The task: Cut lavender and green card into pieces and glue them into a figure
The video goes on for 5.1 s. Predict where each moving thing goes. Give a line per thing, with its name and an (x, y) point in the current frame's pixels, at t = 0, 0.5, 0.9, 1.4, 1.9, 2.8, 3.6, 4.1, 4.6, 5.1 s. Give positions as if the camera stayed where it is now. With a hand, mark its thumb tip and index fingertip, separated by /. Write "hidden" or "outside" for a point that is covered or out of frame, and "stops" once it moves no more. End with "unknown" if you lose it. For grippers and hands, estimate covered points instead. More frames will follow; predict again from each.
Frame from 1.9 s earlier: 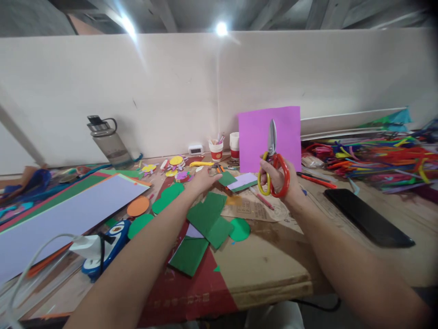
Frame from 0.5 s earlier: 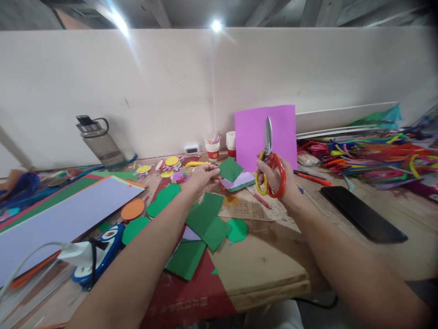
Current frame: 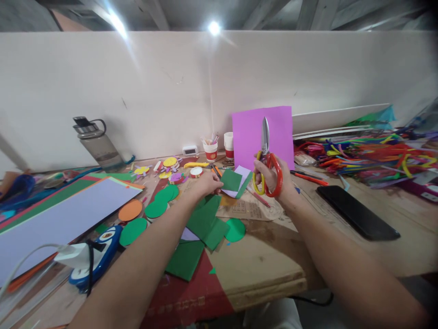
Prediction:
red and yellow scissors: (267, 164) (269, 162) (269, 161) (268, 163) (267, 163) (265, 166) (253, 174) stops
small green card square: (231, 180) (231, 174) (225, 166) (226, 172) (217, 169) (232, 182) stops
long green card strip: (187, 253) (187, 253) (187, 253) (187, 253) (187, 253) (187, 253) (201, 187) (191, 174) (205, 172) (210, 171)
left hand: (224, 189)/(219, 186) (226, 179)/(221, 178) (217, 171)/(215, 171) (218, 174)/(215, 173) (208, 170)/(207, 170) (214, 191)/(213, 188) (198, 166)/(192, 165) (164, 155)/(161, 157) (172, 158)/(174, 160) (199, 162)/(195, 155)
right hand: (252, 160)/(255, 160) (255, 158)/(257, 158) (255, 159)/(258, 160) (255, 160)/(258, 160) (254, 161)/(257, 161) (250, 164)/(254, 162) (238, 177)/(245, 174) (238, 180)/(244, 177) (232, 181)/(239, 178) (236, 177)/(242, 175)

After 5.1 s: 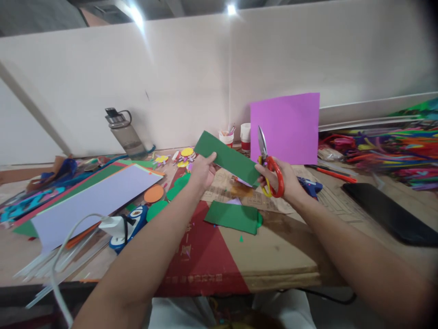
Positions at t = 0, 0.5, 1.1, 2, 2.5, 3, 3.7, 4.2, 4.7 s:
red and yellow scissors: (268, 166) (261, 184) (271, 174) (268, 168) (265, 168) (261, 183) (257, 185) (257, 184) (253, 185)
long green card strip: (228, 159) (192, 154) (197, 158) (223, 194) (220, 183) (218, 172) (220, 173) stops
left hand: (216, 151)/(212, 144) (183, 143)/(183, 142) (195, 149)/(197, 141) (233, 174)/(234, 173) (224, 174)/(227, 162) (221, 164)/(220, 148) (221, 164)/(222, 151) (225, 169)/(223, 148) (226, 174)/(226, 150)
right hand: (254, 167)/(259, 166) (259, 186)/(255, 180) (268, 173)/(272, 173) (266, 171)/(260, 164) (260, 173)/(255, 164) (249, 187)/(250, 189) (246, 188)/(249, 189) (244, 186)/(248, 190) (242, 188)/(249, 193)

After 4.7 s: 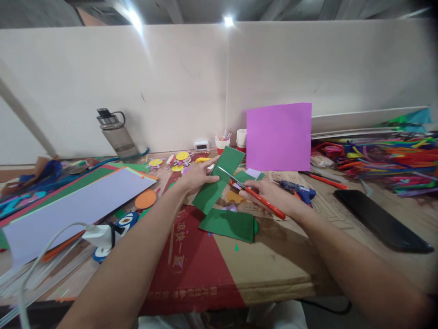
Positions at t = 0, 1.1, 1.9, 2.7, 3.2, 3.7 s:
red and yellow scissors: (250, 191) (255, 195) (249, 207) (252, 209) stops
small green card square: (243, 176) (243, 176) (243, 176) (241, 176) (242, 169) (231, 170)
long green card strip: (218, 181) (223, 191) (209, 214) stops
small green card square: hidden hidden (215, 162) (216, 167) (212, 167) (226, 171)
left hand: (222, 180)/(223, 155) (226, 190)/(230, 168) (213, 163)/(209, 163) (215, 169)/(209, 167) (212, 167)/(210, 165) (227, 164)/(228, 167)
right hand: (239, 194)/(246, 198) (242, 197)/(245, 203) (240, 208)/(243, 208) (243, 180)/(246, 171) (247, 168)/(245, 169) (238, 169)/(241, 169)

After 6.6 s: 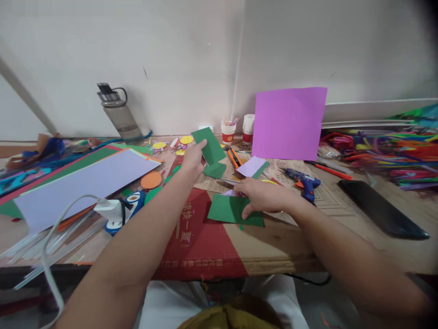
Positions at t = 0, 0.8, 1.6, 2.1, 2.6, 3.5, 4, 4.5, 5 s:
long green card strip: (209, 146) (232, 153) (230, 153) (226, 154) (226, 154) (216, 151) (217, 152) (217, 153) (220, 155)
green card rectangle: (235, 210) (247, 155) (252, 150) (255, 151) (251, 150) (220, 148) (220, 150) (220, 152) (225, 154)
lavender and green card rectangle stack: (253, 167) (253, 167) (253, 167) (253, 167) (253, 167) (253, 166) (250, 164) (247, 157) (244, 151)
left hand: (208, 139)/(209, 138) (229, 142)/(240, 140) (222, 143)/(239, 144) (206, 142)/(232, 142) (215, 140)/(232, 140) (216, 143)/(225, 140) unknown
right hand: (243, 217)/(238, 203) (253, 153)/(255, 155) (259, 154)/(262, 151) (261, 152)/(265, 150) (257, 154)/(262, 152) (249, 175)/(263, 158) (250, 166)/(257, 156) (250, 163)/(252, 154) (247, 155)/(251, 157)

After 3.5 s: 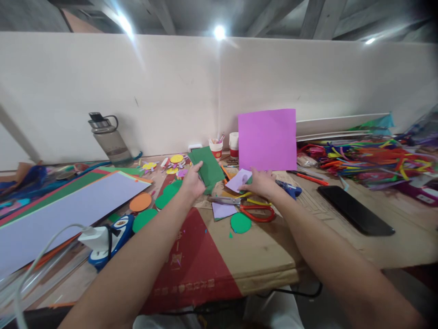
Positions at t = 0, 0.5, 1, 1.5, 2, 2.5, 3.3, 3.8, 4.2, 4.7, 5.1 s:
red and yellow scissors: (247, 206) (247, 206) (247, 206) (247, 206) (247, 206) (247, 206) (247, 206) (247, 206) (244, 207) (245, 181) (242, 185)
long green card strip: (205, 170) (205, 171) (206, 172) (208, 173) (211, 172) (208, 168) (191, 161) (172, 157) (176, 159) (168, 161) (173, 161)
green card rectangle: (209, 166) (209, 168) (209, 170) (214, 172) (213, 164) (210, 163) (211, 158) (194, 149) (198, 154) (191, 154) (196, 157)
lavender and green card rectangle stack: (240, 181) (237, 179) (234, 173) (229, 169) (225, 171) (223, 170) (203, 163) (186, 156) (190, 160) (183, 160) (187, 162)
right hand: (238, 189)/(250, 172) (239, 181)/(245, 171) (238, 177)/(240, 169) (234, 171)/(238, 173) (231, 170)/(236, 176) (231, 178)/(235, 175) (256, 208)/(242, 196) (255, 196)/(244, 186) (255, 213)/(239, 198) (247, 186)/(242, 172) (245, 185)/(246, 180)

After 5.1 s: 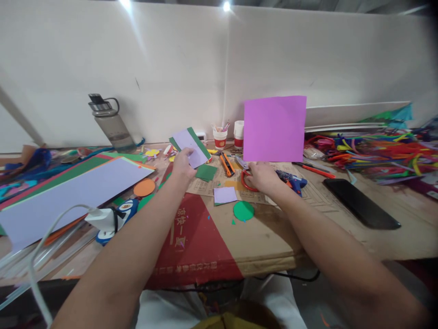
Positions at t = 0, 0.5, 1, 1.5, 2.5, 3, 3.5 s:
red and yellow scissors: (246, 174) (255, 181) (255, 181) (255, 181) (246, 175) (249, 158) (238, 171)
long green card strip: (176, 145) (190, 146) (215, 200) (215, 205) stops
green card rectangle: (199, 143) (210, 148) (215, 198) (209, 230) stops
lavender and green card rectangle stack: (190, 148) (200, 150) (212, 187) (213, 216) stops
small lavender card square: (225, 195) (227, 190) (245, 165) (240, 165) (220, 155) (210, 147) (207, 145)
left hand: (195, 151)/(191, 143) (206, 154)/(201, 145) (209, 179)/(214, 168) (228, 168)/(223, 168) (226, 154)/(218, 153) (214, 146)/(207, 144) (212, 142)/(205, 140)
right hand: (248, 175)/(250, 170) (226, 195)/(222, 187) (245, 161)/(242, 162) (241, 162)/(235, 160) (248, 176)/(248, 174) (240, 165)/(238, 147) (226, 172)/(226, 158)

